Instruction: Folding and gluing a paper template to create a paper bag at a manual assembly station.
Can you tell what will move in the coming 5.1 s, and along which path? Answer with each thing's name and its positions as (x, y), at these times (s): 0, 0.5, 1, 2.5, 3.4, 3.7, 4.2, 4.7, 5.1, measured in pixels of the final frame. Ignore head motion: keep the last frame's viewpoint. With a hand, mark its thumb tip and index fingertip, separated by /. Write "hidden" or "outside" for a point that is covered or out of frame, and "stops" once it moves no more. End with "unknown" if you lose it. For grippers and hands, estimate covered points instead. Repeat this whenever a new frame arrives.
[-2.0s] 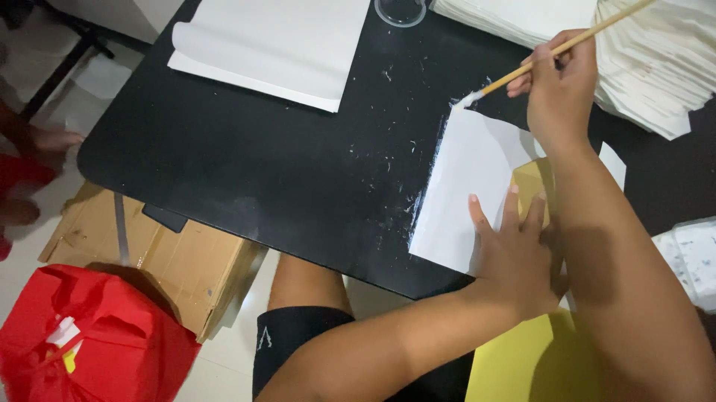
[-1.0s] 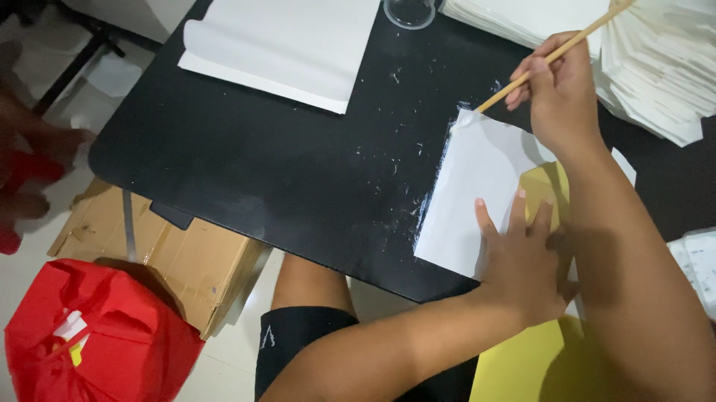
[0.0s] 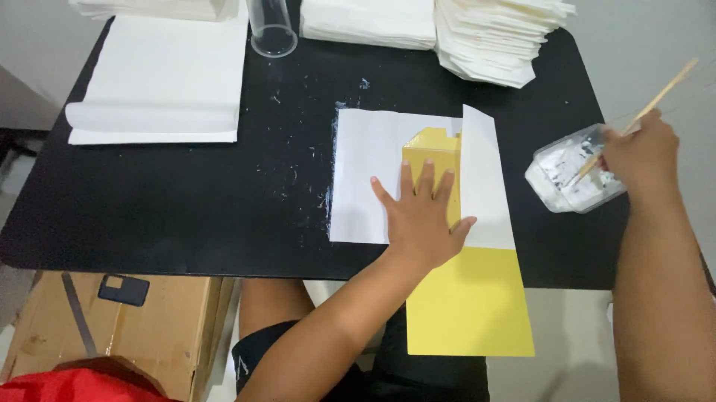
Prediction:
wooden glue brush: (631, 124) (603, 132) stops
white paper sheet for bag: (397, 179) (401, 177) (398, 176) (391, 177) (402, 174) (400, 176) (455, 178) stops
left hand: (474, 218)/(448, 170) (469, 219)/(451, 178) (475, 213)/(448, 173) (372, 120)/(369, 90) (409, 211)/(351, 146) (413, 253)/(359, 192) (432, 246)/(418, 195) (441, 248)/(451, 209) (451, 249)/(459, 246)
right hand: (603, 128)/(637, 121) (486, 147)/(472, 130) (454, 142)/(458, 120) (453, 148)/(458, 120) (454, 144)/(461, 124) (459, 141)/(461, 122) (478, 135)/(466, 119) (496, 131)/(480, 117) (500, 133)/(480, 117)

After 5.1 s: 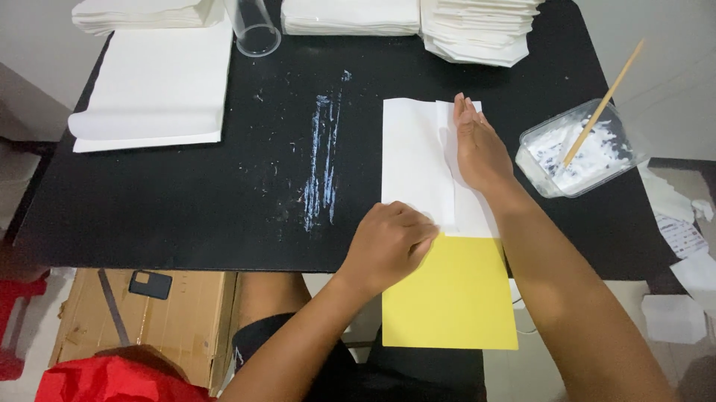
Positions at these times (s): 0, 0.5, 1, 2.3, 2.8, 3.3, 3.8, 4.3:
left hand: (428, 239)/(437, 236) (431, 205)/(440, 187) (425, 111)/(417, 98) (442, 111)/(441, 99) (466, 266)/(454, 205) (456, 144)/(452, 118) (460, 338)/(474, 292) (437, 327)/(456, 297)
right hand: (474, 115)/(461, 100) (471, 113)/(459, 99) (472, 116)/(460, 102) (461, 115)/(458, 100) (465, 112)/(457, 98) (472, 112)/(463, 97) (465, 118)/(460, 96) (413, 155)/(422, 117)

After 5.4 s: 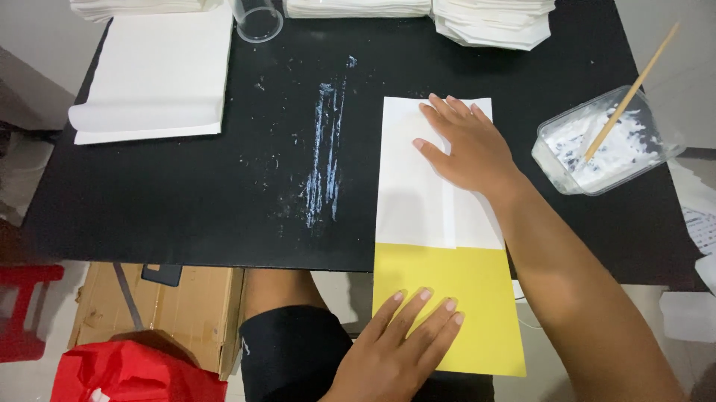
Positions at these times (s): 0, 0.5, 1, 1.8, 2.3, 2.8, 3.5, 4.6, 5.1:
white paper sheet for bag: (439, 173) (439, 174) (442, 173) (442, 167) (445, 165) (421, 144) stops
yellow cardboard template: (442, 259) (443, 274) (442, 259) (446, 253) (445, 250) (422, 225) (421, 225) (418, 220) (419, 216)
left hand: (438, 354)/(456, 321) (454, 387)/(456, 347) (436, 356)/(453, 328) (436, 264)/(438, 210) (458, 184)/(452, 135) (442, 154)/(435, 112) (404, 123)/(386, 87) (395, 129)/(373, 89) (440, 276)/(440, 207)
right hand: (415, 140)/(420, 105) (425, 131)/(420, 104) (422, 134)/(424, 101) (437, 119)/(441, 98) (487, 102)/(488, 85) (445, 142)/(459, 115) (448, 138)/(467, 112) (435, 120)/(459, 92) (447, 107)/(458, 87)

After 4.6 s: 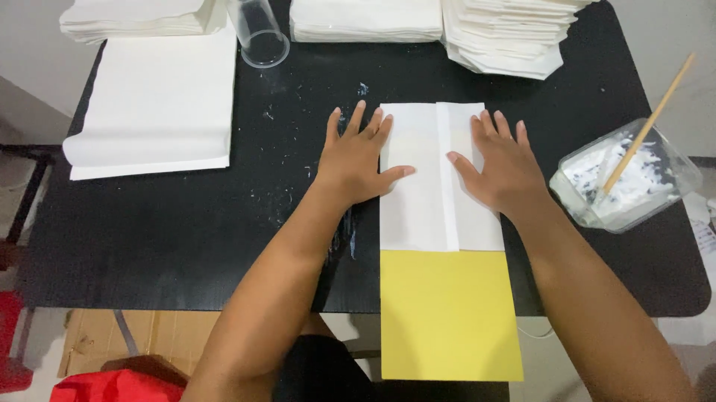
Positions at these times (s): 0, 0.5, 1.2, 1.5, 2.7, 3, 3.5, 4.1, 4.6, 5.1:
white paper sheet for bag: (439, 176) (438, 174) (443, 177) (443, 178) (441, 184) (442, 188) stops
left hand: (415, 166)/(389, 122) (472, 325)/(464, 246) (412, 158)/(403, 134) (411, 155)/(400, 136) (417, 168)/(433, 152) (426, 186)/(446, 167) (435, 220)/(436, 203) (450, 151)/(450, 116) (456, 178)/(456, 137) (446, 230)/(444, 215)
right hand: (452, 152)/(474, 122) (464, 140)/(473, 117) (468, 143)/(478, 138) (468, 146)/(478, 137) (465, 164)/(454, 141) (462, 172)/(443, 140) (436, 183)/(447, 130) (426, 196)/(448, 127) (428, 197)/(453, 126) (456, 153)/(452, 126)

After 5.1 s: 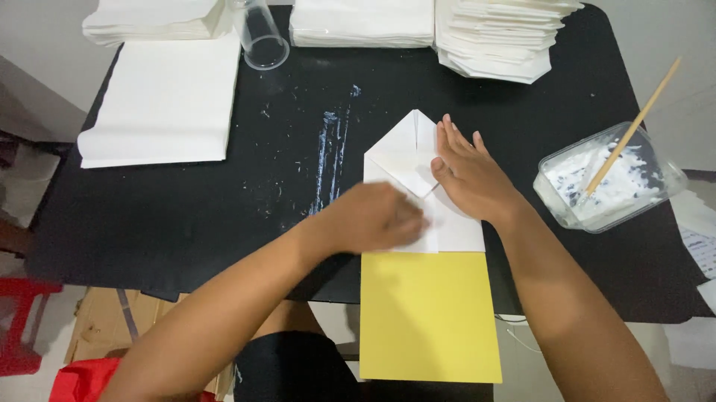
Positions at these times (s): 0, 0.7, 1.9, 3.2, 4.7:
left hand: (421, 225)/(424, 213) (425, 218)/(428, 177) (404, 182)/(403, 180) (405, 161)/(410, 159) (439, 124)/(437, 117)
right hand: (433, 151)/(436, 127) (443, 146)/(437, 125) (422, 192)/(417, 174) (421, 149)/(419, 147) (430, 156)/(447, 132)

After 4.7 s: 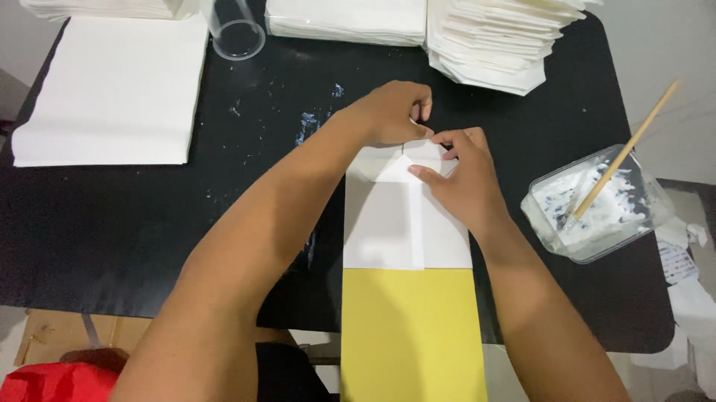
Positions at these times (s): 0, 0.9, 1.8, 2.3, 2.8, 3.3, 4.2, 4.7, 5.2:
left hand: (427, 133)/(425, 126) (413, 143)/(417, 141) (378, 149)/(382, 132) (380, 137)/(384, 133) (397, 142)/(401, 127) (391, 149)/(398, 130) (395, 143)/(402, 136) (398, 156)/(409, 148) (391, 182)/(400, 163)
right hand: (416, 168)/(434, 143) (406, 173)/(415, 153) (409, 174)/(413, 150) (414, 173)/(388, 155) (409, 170)/(406, 160) (410, 173)/(412, 158) (407, 176)/(424, 142) (409, 175)/(425, 138) (410, 171)/(410, 144)

